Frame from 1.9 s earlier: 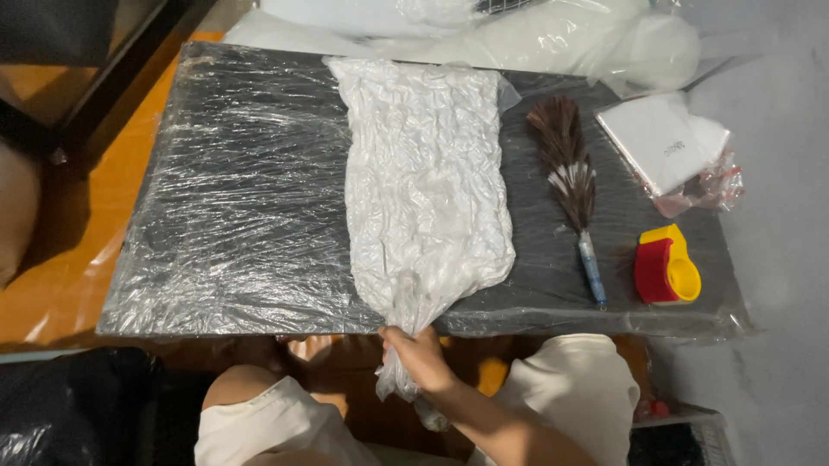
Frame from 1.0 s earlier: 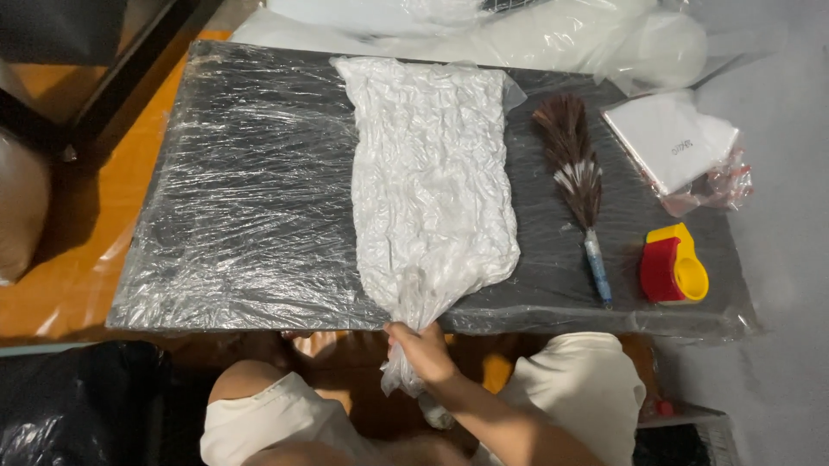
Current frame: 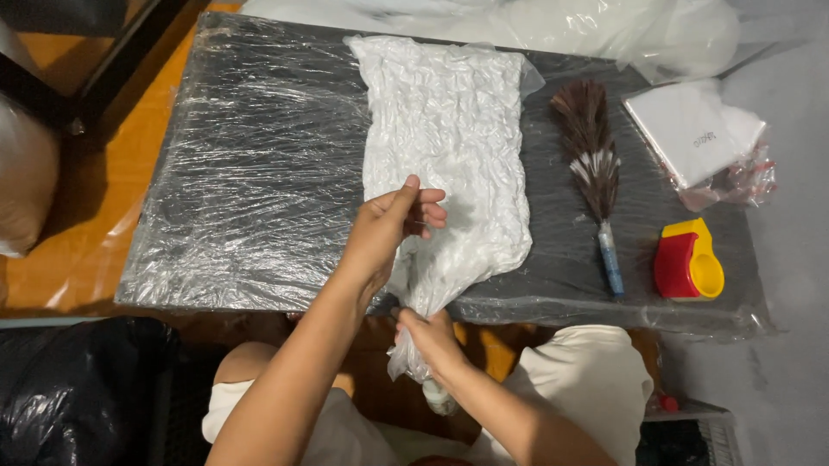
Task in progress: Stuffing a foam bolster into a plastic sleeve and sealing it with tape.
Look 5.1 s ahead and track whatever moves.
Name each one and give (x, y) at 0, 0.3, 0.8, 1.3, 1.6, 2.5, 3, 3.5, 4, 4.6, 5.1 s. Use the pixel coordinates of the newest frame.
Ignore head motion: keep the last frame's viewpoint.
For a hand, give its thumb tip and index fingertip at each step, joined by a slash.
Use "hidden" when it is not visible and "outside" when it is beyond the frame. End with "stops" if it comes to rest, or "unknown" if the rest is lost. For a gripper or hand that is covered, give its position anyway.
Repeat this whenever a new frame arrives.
left hand: (414, 181)/(440, 201) (409, 178)/(443, 201) (391, 174)/(395, 215) (413, 193)/(375, 209) (414, 194)/(377, 208) (411, 190)/(384, 207) stops
right hand: (404, 314)/(399, 325) (404, 316)/(398, 320) (401, 311)/(403, 327) (406, 311)/(412, 317) stops

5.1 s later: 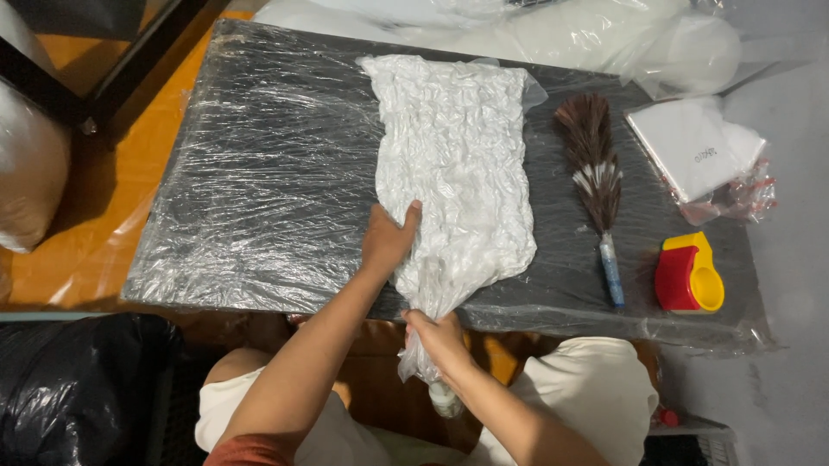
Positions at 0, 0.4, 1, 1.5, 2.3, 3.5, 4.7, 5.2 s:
white foam pillow in plastic sleeve: (453, 175) (453, 176) (452, 175) (455, 178) (459, 185) (446, 188) (468, 164) (466, 153)
vacuum hose with grey nozzle: (442, 382) (442, 382) (441, 382) (436, 382) (437, 394) (417, 399) (407, 419) (373, 421)
left hand: (416, 201)/(391, 216) (419, 202)/(390, 216) (419, 203)/(388, 211) (399, 266)/(396, 284) (418, 363)/(435, 365) (443, 387)/(424, 384) (430, 430)/(417, 424) (389, 413)/(377, 401)
right hand: (408, 316)/(415, 321) (409, 314)/(416, 321) (410, 317)/(416, 322) (407, 309)/(409, 312) (408, 296)/(413, 303) (410, 266)/(412, 281) (467, 231)/(476, 242) (454, 260)/(463, 264)

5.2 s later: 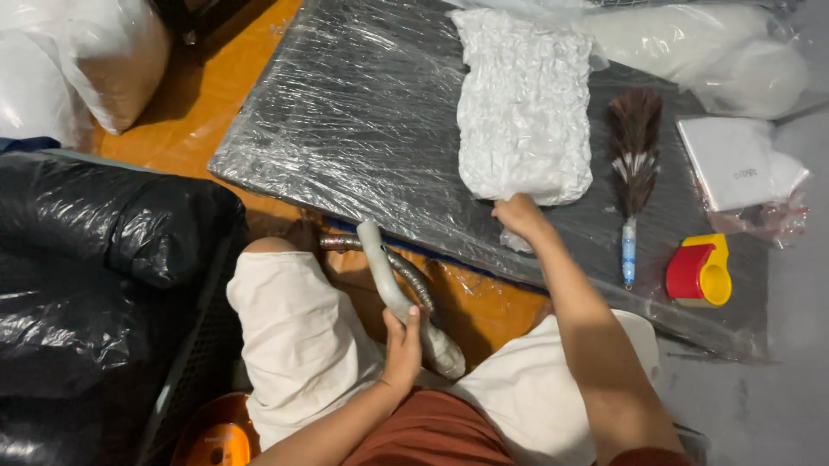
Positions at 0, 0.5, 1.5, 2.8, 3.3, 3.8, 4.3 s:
white foam pillow in plastic sleeve: (525, 109) (525, 110) (518, 112) (496, 114) (512, 102) (510, 107) (517, 118)
vacuum hose with grey nozzle: (402, 306) (467, 289) (523, 309) stops
left hand: (417, 302)/(403, 300) (459, 271)/(448, 278) (457, 286)/(463, 275) outside outside (251, 454)/outside (401, 186)/(390, 189)
right hand: (492, 203)/(497, 212) (495, 195)/(503, 204) (490, 200)/(501, 210) (496, 195)/(512, 201) (493, 199)/(503, 201) (489, 206)/(494, 207) (491, 214)/(501, 223)

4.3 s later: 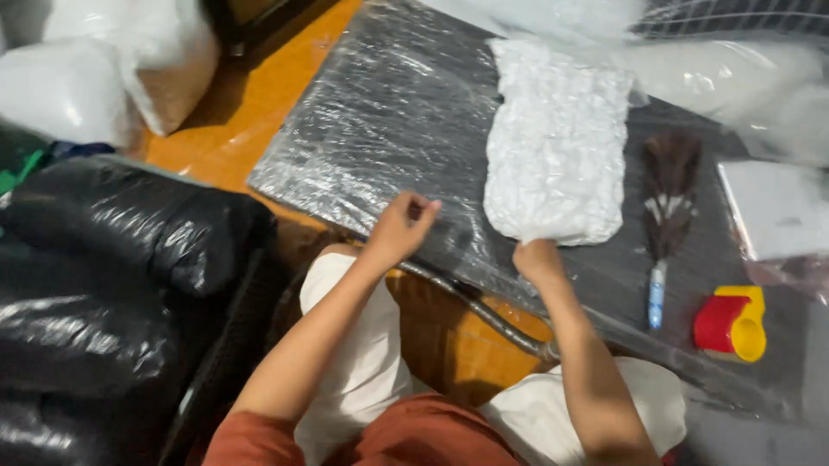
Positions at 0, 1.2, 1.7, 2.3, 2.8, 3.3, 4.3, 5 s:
white foam pillow in plastic sleeve: (558, 145) (542, 105) (522, 150) (525, 144) (556, 158) (549, 166) (552, 150) (548, 155)
left hand: (438, 207)/(426, 209) (628, 194)/(618, 127) (538, 196)/(519, 170) (500, 170)/(474, 178) (586, 251)/(614, 219) (586, 254)/(593, 209) (513, 251)/(504, 257) (518, 254)/(502, 262)
right hand: (523, 239)/(532, 248) (537, 250)/(543, 260) (526, 261)/(530, 276) (535, 263)/(541, 277) (508, 258)/(501, 265) (511, 273)/(511, 280) (514, 256)/(520, 267) (514, 272)/(514, 263)

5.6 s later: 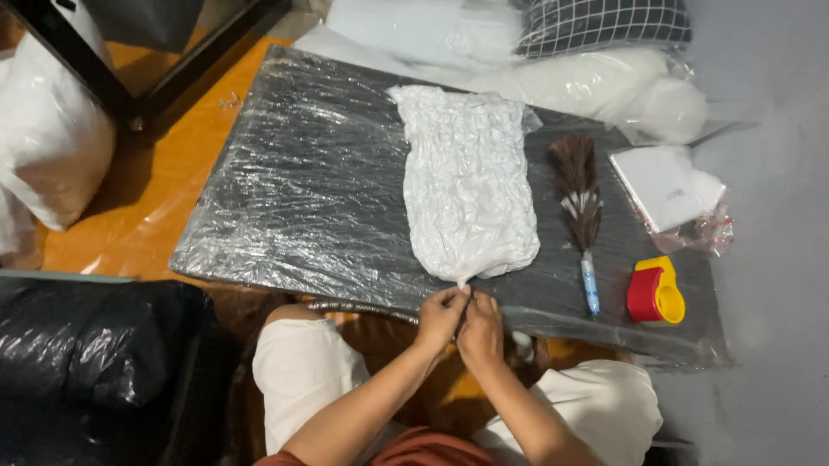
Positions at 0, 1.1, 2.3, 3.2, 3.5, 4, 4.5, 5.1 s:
left hand: (470, 293)/(468, 294) (450, 295)/(454, 300) (470, 336)/(459, 307) (458, 297)/(462, 304) (459, 302)/(466, 309) (467, 303)/(458, 298) (471, 304)/(462, 303) (448, 301)/(447, 302)
right hand: (463, 309)/(460, 303) (456, 297)/(449, 295) (455, 299)/(457, 298) (463, 288)/(455, 292) (456, 295)/(453, 301) (456, 297)/(457, 300) (452, 324)/(458, 306) (499, 325)/(489, 314)

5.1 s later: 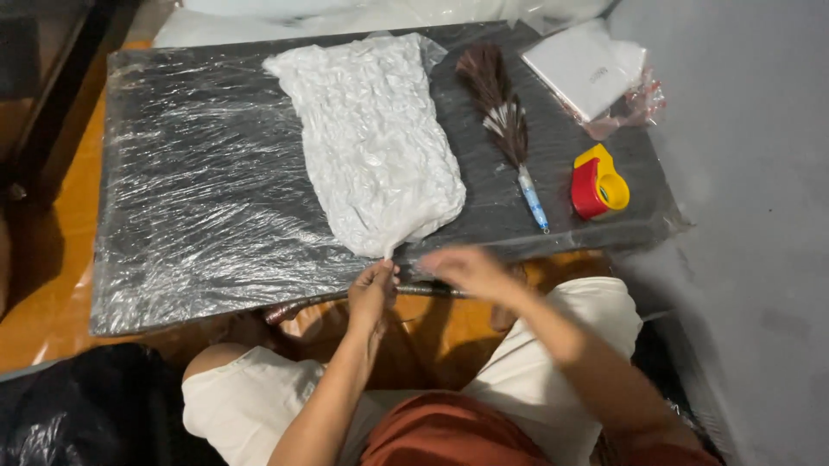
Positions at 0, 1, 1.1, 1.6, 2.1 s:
white foam pillow in plastic sleeve: (376, 142) (364, 136) stops
red and yellow tape dispenser: (597, 184) (571, 181) (529, 207) (456, 252) (396, 259)
left hand: (388, 266)/(390, 266) (374, 255)/(387, 251) (373, 256)/(386, 252) (371, 253)/(381, 257) (350, 252)/(383, 250)
right hand: (437, 274)/(425, 266) (585, 197)/(582, 192) (559, 217)/(546, 200) (490, 238)/(469, 244) (417, 258)/(422, 261)

